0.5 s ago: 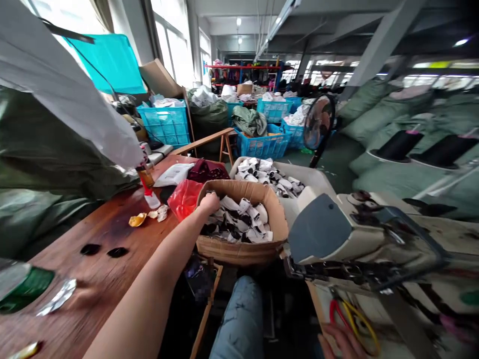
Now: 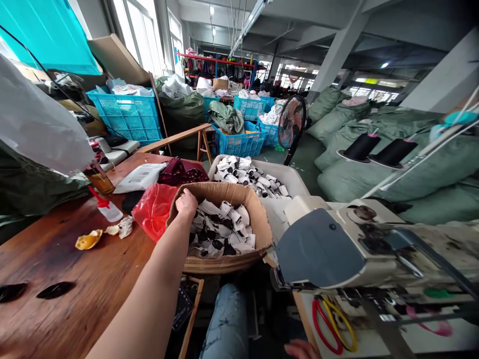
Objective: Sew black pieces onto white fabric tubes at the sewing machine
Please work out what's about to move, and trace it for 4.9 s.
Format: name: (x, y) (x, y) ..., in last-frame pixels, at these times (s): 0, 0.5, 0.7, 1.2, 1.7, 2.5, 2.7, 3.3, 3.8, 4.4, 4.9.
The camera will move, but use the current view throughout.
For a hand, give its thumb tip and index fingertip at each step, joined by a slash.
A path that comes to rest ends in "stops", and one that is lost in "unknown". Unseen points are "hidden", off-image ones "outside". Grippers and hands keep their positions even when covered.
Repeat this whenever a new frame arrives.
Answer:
white fabric tube with black end: hidden (220, 234) outside outside outside outside outside outside outside outside outside
left hand: (195, 197)/(186, 193) (210, 224)/(211, 222) outside outside outside outside outside outside outside outside outside

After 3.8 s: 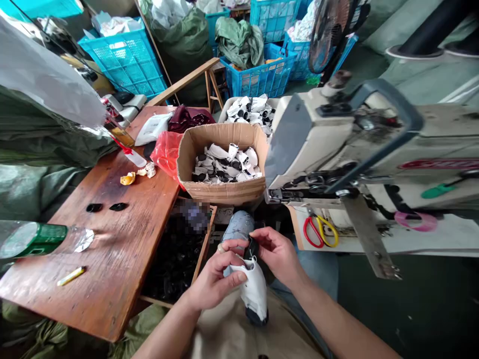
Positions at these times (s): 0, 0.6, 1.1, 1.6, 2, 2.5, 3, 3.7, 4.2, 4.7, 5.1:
white fabric tube with black end: (254, 290) (297, 296) (316, 301) (275, 274) (278, 279) (274, 283) (278, 285) (279, 284) (290, 287) (284, 302) (281, 302)
small black piece: (251, 248) (283, 244) (293, 241) (281, 255) (286, 258) (277, 257) (280, 259) (282, 256) (282, 262) (282, 269) (281, 275)
left hand: (246, 278)/(245, 274) (296, 274)/(284, 272) (309, 280)/(297, 275) (275, 266)/(275, 267) (277, 265)/(277, 269) (277, 272)/(274, 274) (283, 276)/(282, 277) (285, 268)/(278, 263) (299, 274)/(304, 271) (296, 293)/(291, 288) (285, 288)/(272, 277)
right hand: (249, 245)/(250, 238) (288, 235)/(286, 240) (286, 230)/(292, 235) (289, 263)/(289, 262) (296, 261)/(292, 264) (279, 266)/(272, 265) (284, 261)/(285, 264) (287, 264)/(286, 270) (297, 263)/(291, 271) (295, 281)/(296, 288) (295, 286)/(294, 288)

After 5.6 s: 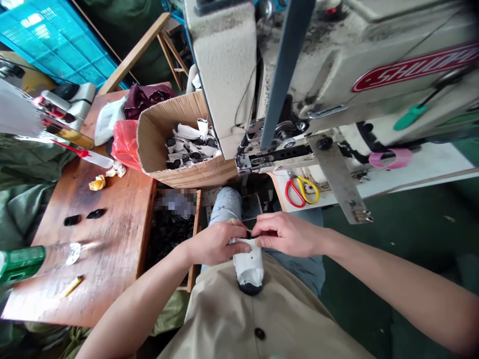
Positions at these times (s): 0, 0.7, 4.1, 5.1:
white fabric tube with black end: (249, 266) (249, 267) (221, 178) (221, 181)
left hand: (253, 248)/(246, 250) (251, 245)/(230, 250) (232, 165)/(225, 167) (238, 169)/(232, 170)
right hand: (255, 241)/(253, 242) (250, 239)/(253, 244) (244, 166)/(242, 181) (242, 168)/(242, 181)

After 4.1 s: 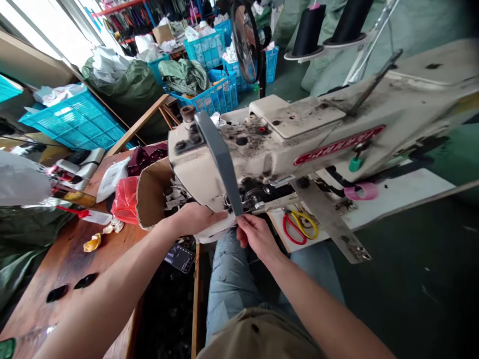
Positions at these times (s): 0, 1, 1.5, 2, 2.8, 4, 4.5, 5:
white fabric tube with black end: (216, 228) (216, 232) (214, 229) (220, 228) (230, 225) (214, 225) (213, 227) (228, 224)
left hand: (225, 214)/(219, 215) (231, 218)/(226, 218) (226, 218)/(222, 227) (228, 213)/(227, 219) (227, 216)/(221, 216) (227, 214)/(228, 208) (230, 219)/(224, 221) (229, 218)/(222, 220)

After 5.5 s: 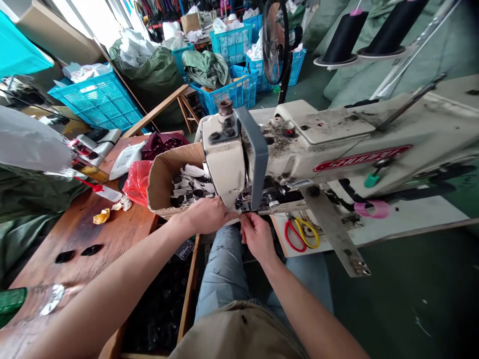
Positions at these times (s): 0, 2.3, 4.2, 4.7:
white fabric tube with black end: (232, 218) (201, 285) hidden hidden
left hand: (236, 210)/(228, 214) (211, 267)/(212, 255) (210, 190)/(208, 189) (187, 266)/(193, 268)
right hand: (241, 213)/(239, 223) (289, 245)/(287, 236) (296, 232)/(300, 230) (231, 250)/(232, 229)

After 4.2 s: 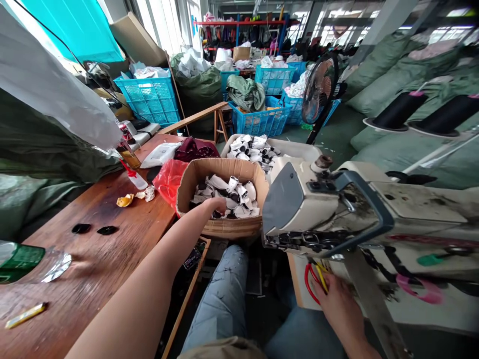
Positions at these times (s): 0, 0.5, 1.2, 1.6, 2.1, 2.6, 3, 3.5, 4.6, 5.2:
white fabric tube with black end: hidden (239, 263) outside outside outside outside outside outside (263, 352) outside
small black piece: hidden hidden hidden hidden hidden hidden (235, 301) (263, 321) (270, 332) (265, 336)
left hand: (235, 207)/(233, 205) (217, 285)/(227, 290) (249, 350)/(247, 336) (222, 339)/(227, 336) (150, 333)/(158, 339) (162, 330)/(165, 334) (228, 344)/(229, 345) (254, 338)/(251, 339) (262, 350)/(268, 352) (258, 352)/(260, 354)
right hand: (317, 280)/(320, 279) (263, 283)/(259, 258) (245, 337)/(257, 341) (224, 334)/(237, 341) (163, 309)/(164, 298) (182, 314)/(174, 309) (230, 293)/(236, 292) (270, 317)/(255, 311) (281, 330)/(274, 330) (267, 340)/(267, 341)

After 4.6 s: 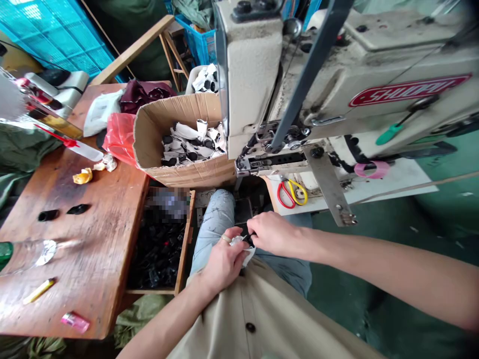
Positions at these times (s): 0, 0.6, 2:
white fabric tube with black end: (245, 252) (241, 258) (251, 277)
left hand: (244, 251)/(249, 251) (240, 253)/(243, 254) (264, 266)/(248, 256)
right hand: (258, 234)/(253, 237) (245, 243)/(247, 245) (260, 264)/(257, 255)

